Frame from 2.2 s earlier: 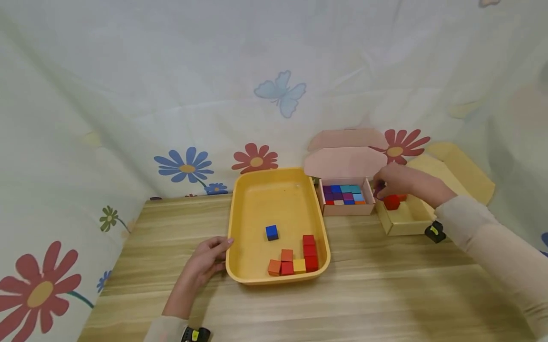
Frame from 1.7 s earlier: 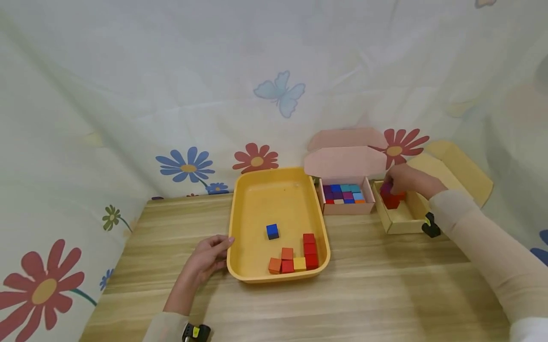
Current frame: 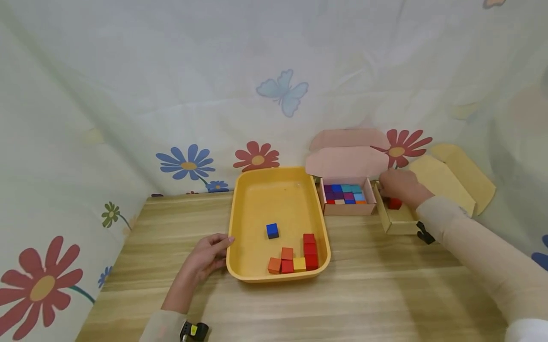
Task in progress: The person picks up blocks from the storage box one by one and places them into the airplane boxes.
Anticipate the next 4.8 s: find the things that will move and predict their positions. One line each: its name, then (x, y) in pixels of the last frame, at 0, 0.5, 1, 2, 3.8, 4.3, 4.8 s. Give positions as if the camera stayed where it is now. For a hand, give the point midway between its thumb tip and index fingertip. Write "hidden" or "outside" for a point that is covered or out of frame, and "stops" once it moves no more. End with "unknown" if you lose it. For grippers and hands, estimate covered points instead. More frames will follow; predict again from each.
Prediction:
red block: (309, 239) (309, 239) (307, 241) (297, 222) (395, 211) stops
right hand: (376, 192) (327, 198) (300, 241) (292, 226) (382, 210) (381, 209) (369, 204)

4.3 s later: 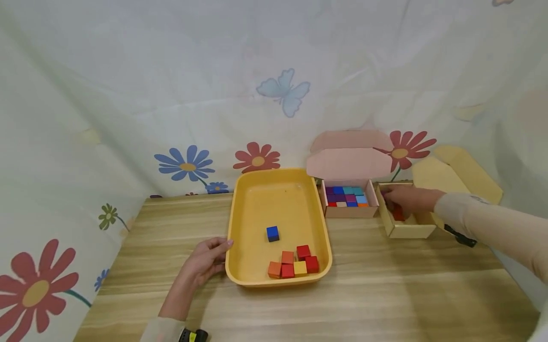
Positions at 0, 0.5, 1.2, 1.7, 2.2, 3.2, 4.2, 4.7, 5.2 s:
orange block: (288, 257) (288, 257) (288, 257) hidden hidden (308, 225) (406, 197) hidden hidden
right hand: (384, 212) (371, 207) (296, 222) (278, 261) (275, 263) (300, 228) (397, 195) unknown

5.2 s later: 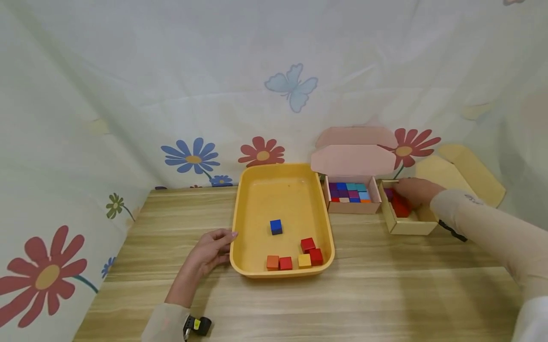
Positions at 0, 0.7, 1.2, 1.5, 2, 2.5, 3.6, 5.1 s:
blue block: (276, 227) (276, 227) (276, 227) (276, 227) (276, 227) (276, 227) (275, 229) (357, 189)
right hand: (391, 200) (390, 202) (368, 194) (356, 197) (323, 208) (283, 228) (269, 231) (347, 192)

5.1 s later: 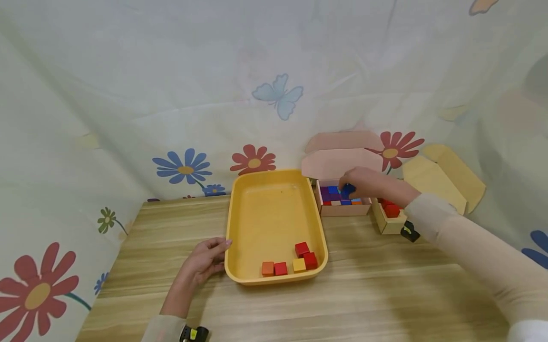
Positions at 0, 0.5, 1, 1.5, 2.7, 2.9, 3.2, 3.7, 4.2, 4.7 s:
blue block: (347, 191) (367, 190) (381, 190) (384, 198) stops
right hand: (337, 194) (356, 193) (371, 193) (375, 198) (370, 199) (368, 201) (368, 199) (364, 192) (345, 197) (317, 209)

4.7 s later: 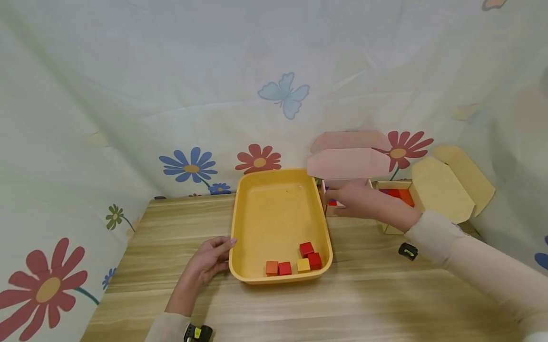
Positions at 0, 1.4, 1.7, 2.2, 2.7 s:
orange block: (271, 268) (271, 268) (270, 272) (272, 257) (295, 229)
right hand: (322, 209) (263, 273) (265, 272) (267, 261) (289, 233)

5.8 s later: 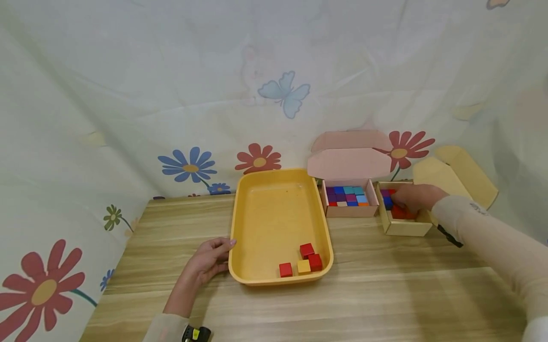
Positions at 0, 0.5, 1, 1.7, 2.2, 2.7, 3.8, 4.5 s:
yellow block: (304, 267) (304, 267) (304, 267) (304, 267) (304, 267) (303, 271) (315, 236) (347, 210)
right hand: (396, 213) (398, 210) (381, 195) (309, 233) (298, 270) (294, 269) (310, 238) (341, 213)

